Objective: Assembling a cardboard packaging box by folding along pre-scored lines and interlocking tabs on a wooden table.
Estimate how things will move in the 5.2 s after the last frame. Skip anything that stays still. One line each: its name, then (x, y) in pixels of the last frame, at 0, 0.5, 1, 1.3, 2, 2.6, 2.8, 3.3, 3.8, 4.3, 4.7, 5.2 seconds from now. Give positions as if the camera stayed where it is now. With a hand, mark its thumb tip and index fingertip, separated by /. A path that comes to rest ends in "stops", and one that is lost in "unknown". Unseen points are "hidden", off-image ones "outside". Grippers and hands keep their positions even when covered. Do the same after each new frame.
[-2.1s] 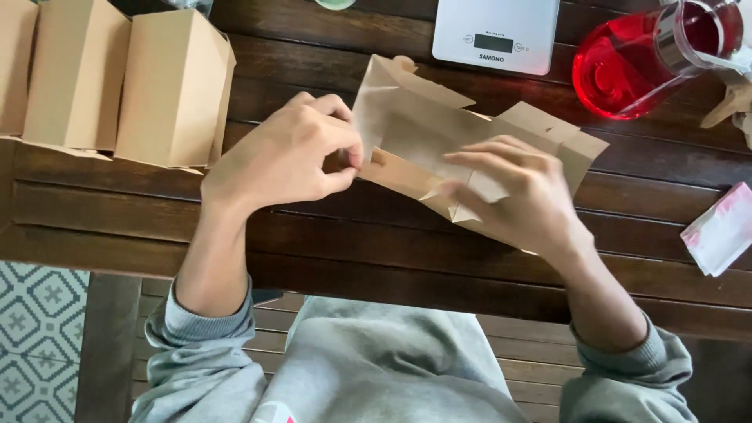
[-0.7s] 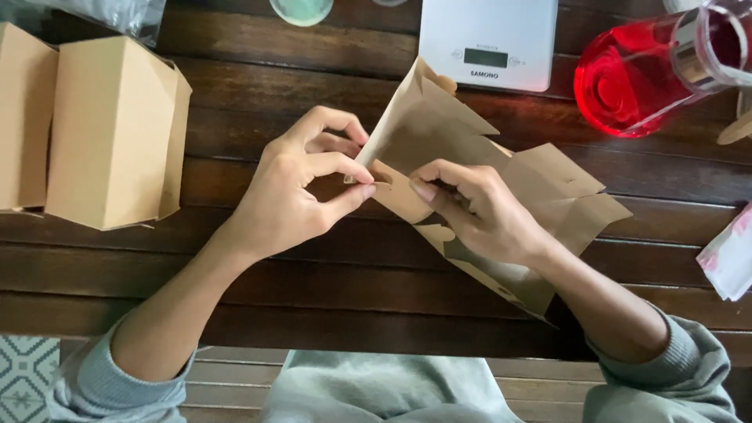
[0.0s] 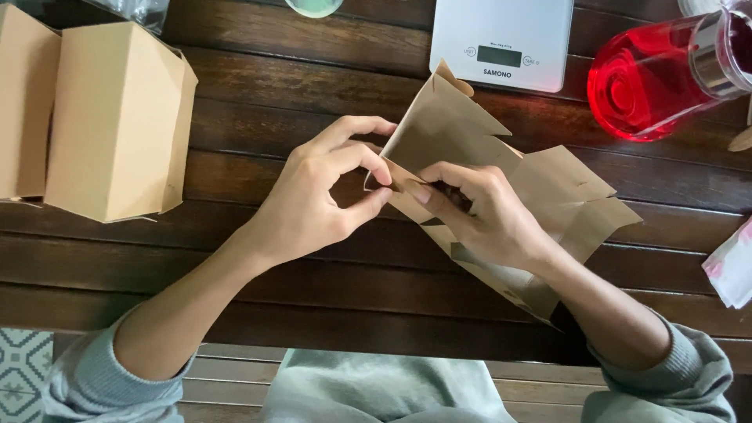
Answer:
left hand: (389, 191)/(385, 188) (379, 184)/(373, 166) (388, 181)/(378, 169) (393, 188)/(379, 170) (393, 189)/(359, 169) (383, 190)/(381, 162) (386, 188)/(380, 161) (390, 182)/(376, 155) (394, 186)/(389, 153) (396, 182)/(380, 180) (394, 195)/(374, 182) (385, 187)/(365, 162)
right hand: (416, 189)/(418, 201) (417, 190)/(421, 203) (415, 192)/(411, 199) (418, 193)/(417, 202) (416, 195)/(423, 201) (421, 193)/(418, 193) (420, 195)/(422, 198) (420, 194)/(414, 189) (417, 203)/(411, 191) (414, 206)/(401, 183) (459, 171)/(444, 172) (510, 149)/(499, 110)

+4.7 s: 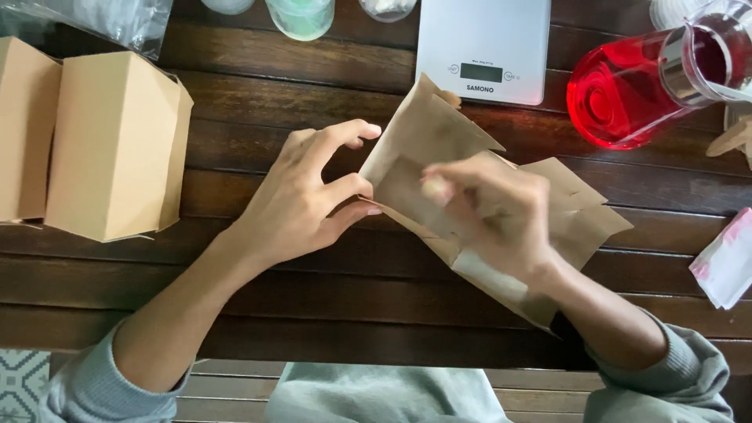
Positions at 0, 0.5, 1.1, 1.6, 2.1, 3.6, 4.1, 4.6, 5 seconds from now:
brown cardboard clamshell box: (484, 202) (479, 222) (415, 262) (407, 267) (396, 246) (411, 151) (409, 149) (403, 143) (390, 141)
left hand: (384, 208)/(364, 196) (374, 200)/(355, 177) (357, 162)/(364, 137) (355, 180)/(372, 147) (269, 142)/(296, 116) (373, 220)/(378, 186) (457, 191)/(478, 187) (445, 189)/(468, 181) (447, 191)/(465, 183)
right hand: (444, 184)/(431, 185) (493, 161)/(481, 125) (501, 242)/(462, 202) (491, 261)/(490, 248) (471, 270)/(495, 267) (498, 224)/(497, 198) (502, 207)/(523, 194) (502, 214)/(503, 201) (495, 207)/(505, 202)

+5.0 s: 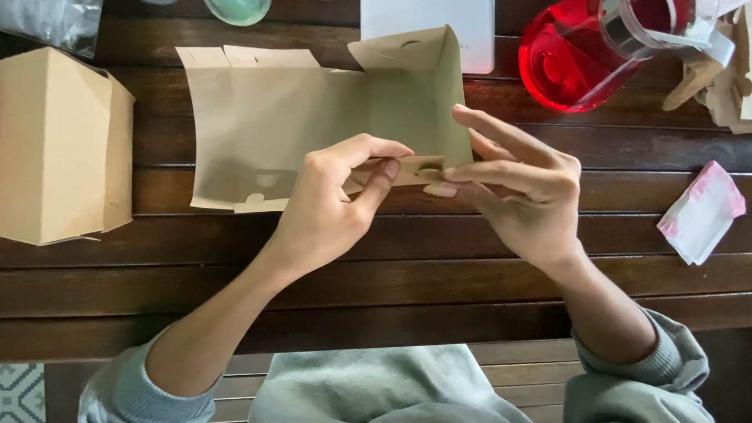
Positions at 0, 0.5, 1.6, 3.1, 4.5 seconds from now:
brown cardboard clamshell box: (329, 120) (325, 123) (324, 123) (322, 124) (370, 227)
left hand: (393, 167)/(412, 158) (394, 167)/(412, 160) (395, 171)/(412, 164) (400, 185)/(419, 179) (364, 366)/(327, 341)
right hand: (444, 179)/(451, 172) (441, 179)/(445, 174) (439, 184)/(445, 187) (429, 190)/(436, 172) (435, 243)/(419, 181)

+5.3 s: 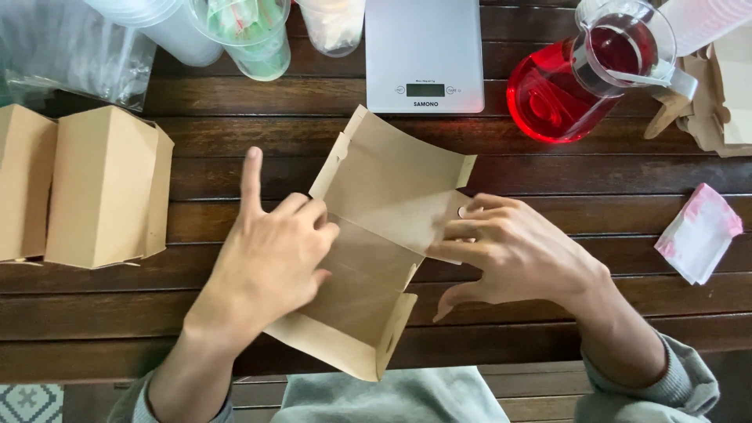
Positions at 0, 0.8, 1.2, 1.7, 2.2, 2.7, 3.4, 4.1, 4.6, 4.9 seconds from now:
brown cardboard clamshell box: (376, 237) (398, 234) (404, 205) (413, 187) (407, 191) (401, 185) (411, 207) (419, 219) (416, 218) (412, 220)
left hand: (325, 277)/(322, 243) (346, 240)/(353, 171) (273, 190)/(281, 194) (276, 164)/(265, 203) (340, 214)/(337, 211) (310, 205)/(294, 217) (368, 302)/(358, 285) (359, 282)/(361, 285) (368, 270)/(374, 271) (364, 265)/(369, 253)
right hand: (429, 315)/(419, 250) (424, 274)/(422, 275) (435, 240)/(424, 235) (450, 222)/(422, 202) (394, 264)/(421, 215) (398, 253)/(422, 227) (426, 279)/(434, 271) (428, 279)/(419, 278) (423, 278)/(405, 282) (423, 285)/(401, 287)

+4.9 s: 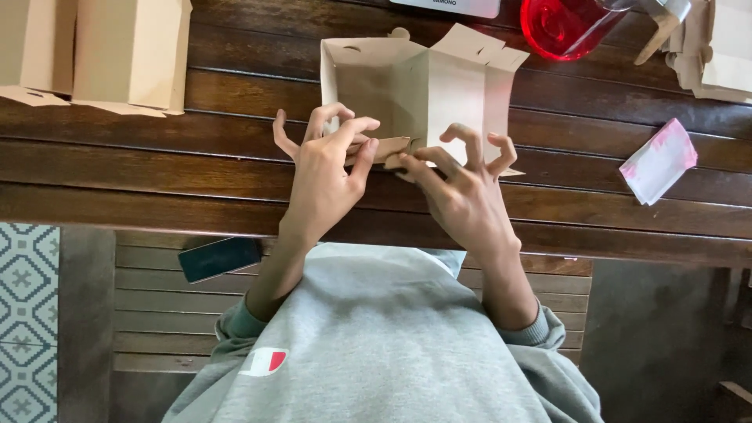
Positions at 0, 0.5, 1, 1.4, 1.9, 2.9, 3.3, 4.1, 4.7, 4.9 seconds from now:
brown cardboard clamshell box: (423, 100) (427, 98) (427, 103) (431, 94) (433, 77) (427, 74) (433, 81) (435, 80) (428, 80) (426, 78)
left hand: (375, 138)/(380, 128) (382, 139)/(385, 121) (387, 140)/(393, 121) (390, 131)/(397, 109) (389, 111)/(398, 85) (405, 140)/(398, 88) (411, 152)/(417, 127) (395, 155)/(398, 152) stops
right hand: (423, 165)/(405, 162) (430, 163)/(408, 163) (422, 164)/(406, 162) (430, 153)/(413, 157) (428, 135)/(415, 135) (421, 132)/(427, 131) (410, 159)/(417, 128) (418, 146)/(425, 151) (411, 156)/(419, 146) (415, 149)/(422, 146)

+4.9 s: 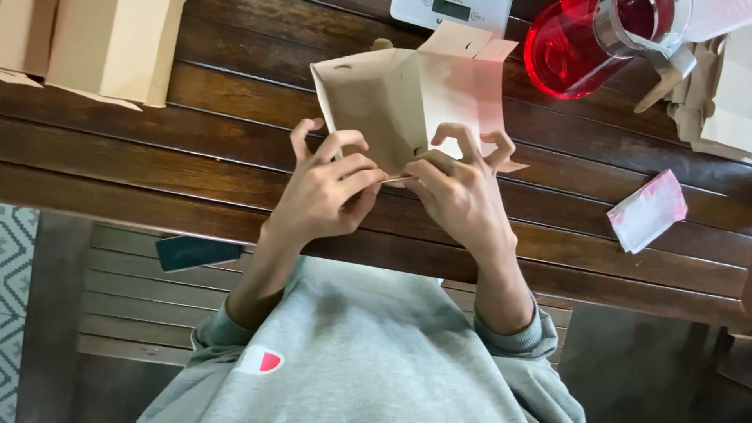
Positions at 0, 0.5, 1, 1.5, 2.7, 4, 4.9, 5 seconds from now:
brown cardboard clamshell box: (418, 106) (417, 110) (415, 117) (393, 132) (302, 173) (333, 134) (344, 132) (348, 131)
left hand: (380, 178)/(383, 179) (377, 176)/(384, 176) (382, 190)/(385, 162) (337, 166)/(327, 135) (391, 240)/(394, 233) (327, 195)/(321, 196) (350, 205)/(348, 203) (349, 200)/(350, 201)
right hand: (401, 175)/(408, 174) (391, 182)/(412, 174) (397, 183)/(413, 180) (393, 204)/(407, 198) (406, 192)/(416, 157) (364, 217)/(376, 208) (386, 198)/(385, 201) (387, 198)/(382, 199)

